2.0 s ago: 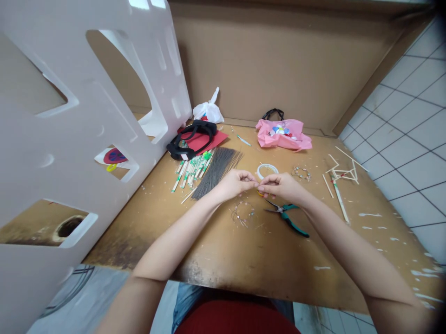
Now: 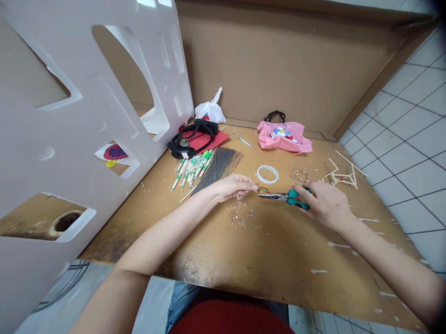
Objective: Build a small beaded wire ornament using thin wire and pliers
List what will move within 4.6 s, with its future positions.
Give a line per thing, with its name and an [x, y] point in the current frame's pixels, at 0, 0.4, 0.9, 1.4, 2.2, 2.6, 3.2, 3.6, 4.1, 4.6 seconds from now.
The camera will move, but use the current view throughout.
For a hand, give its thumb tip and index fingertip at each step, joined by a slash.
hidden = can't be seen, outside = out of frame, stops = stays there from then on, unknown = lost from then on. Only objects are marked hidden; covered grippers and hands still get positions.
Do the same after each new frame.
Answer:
green-handled needle-nose pliers: [291, 197] [289, 204] [298, 200] [290, 195] [287, 195] [286, 195] [287, 194] [285, 195] [285, 202] [282, 209]
left hand: [259, 189]/[255, 191] [262, 195]/[256, 197] [256, 193]/[250, 194] [256, 184]/[248, 189] [256, 186]/[249, 190] [255, 187]/[248, 191] [255, 186]/[247, 190] [255, 187]/[248, 191] [248, 182]/[244, 188] [250, 190]/[246, 193]
right hand: [297, 200]/[293, 189] [299, 207]/[293, 199] [312, 204]/[299, 193] [302, 194]/[292, 185] [300, 192]/[291, 185] [299, 192]/[291, 184] [299, 192]/[290, 185] [300, 194]/[291, 187] [291, 212]/[280, 197] [284, 217]/[283, 204]

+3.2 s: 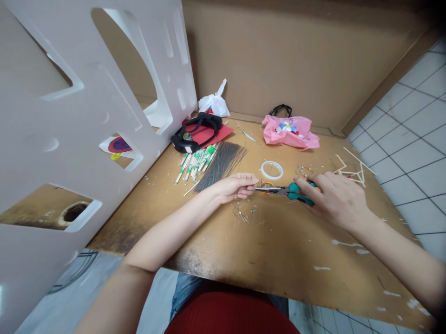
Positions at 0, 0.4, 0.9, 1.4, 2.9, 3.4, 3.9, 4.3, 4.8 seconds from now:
green-handled needle-nose pliers: [293, 191] [292, 192] [291, 199] [287, 206] stops
thin wire strung with small beads: [245, 208] [245, 208] [245, 207] [245, 206] [250, 207] [256, 201] [254, 196] [253, 195] [259, 186]
left hand: [260, 182]/[252, 186] [261, 183]/[253, 187] [253, 178]/[249, 183] [255, 186]/[251, 189] [251, 196]/[247, 196] [263, 180]/[257, 182] [260, 175]/[255, 178] [261, 178]/[258, 181] [251, 171]/[250, 173]
right hand: [306, 189]/[297, 181] [307, 191]/[298, 184] [296, 209]/[285, 193] [288, 214]/[288, 201] [269, 184]/[270, 186] [272, 188]/[268, 190] [282, 177]/[279, 181] [266, 186]/[264, 190] [276, 178]/[273, 182]

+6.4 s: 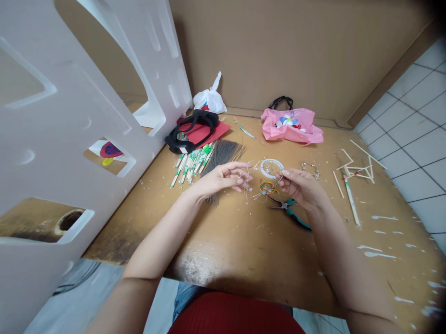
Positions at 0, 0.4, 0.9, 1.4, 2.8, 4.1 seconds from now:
thin wire strung with small beads: [261, 184] [259, 186] [258, 187] [258, 189] [251, 198] [249, 202]
left hand: [245, 185]/[253, 166] [250, 202]/[252, 156] [252, 203]/[260, 165] [251, 205]/[260, 167] [257, 181]/[253, 184] [256, 182]/[249, 187]
right hand: [282, 173]/[279, 175] [282, 171]/[280, 175] [282, 172]/[279, 175] [281, 174]/[278, 177] [269, 182]/[268, 184] [264, 199]/[263, 204]

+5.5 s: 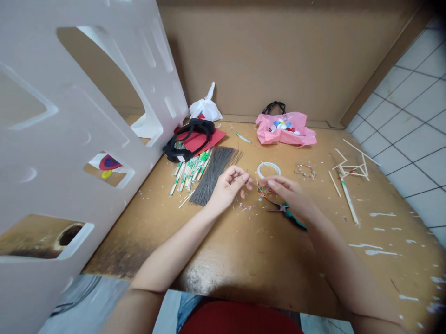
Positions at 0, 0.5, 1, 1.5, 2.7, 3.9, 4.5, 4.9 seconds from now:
right hand: [266, 184]/[261, 184] [264, 186]/[258, 188] [269, 180]/[263, 184] [271, 181]/[271, 188] [268, 185]/[265, 188] [265, 184]/[260, 185] [264, 183]/[263, 187] [267, 184]/[268, 188]

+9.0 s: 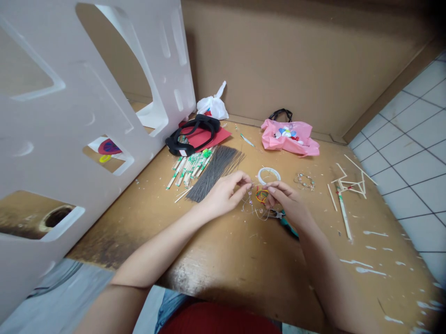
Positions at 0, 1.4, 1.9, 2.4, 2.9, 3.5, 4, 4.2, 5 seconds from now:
thin wire strung with small beads: [256, 203] [255, 201] [255, 201] [257, 200] [257, 200] [255, 199] [255, 199] [251, 198] [249, 194]
left hand: [250, 185]/[250, 187] [248, 186]/[253, 185] [248, 186]/[252, 185] [247, 184]/[254, 180] [247, 186]/[255, 183] [245, 186]/[253, 182] [246, 186]/[252, 183] [244, 184]/[250, 181] [241, 178]/[244, 176]
right hand: [269, 188]/[265, 191] [270, 190]/[265, 190] [267, 191]/[268, 193] [268, 188]/[270, 194] [267, 189]/[268, 194] [266, 189]/[267, 193] [266, 189]/[268, 195] [265, 191]/[266, 197] [262, 192]/[259, 199]

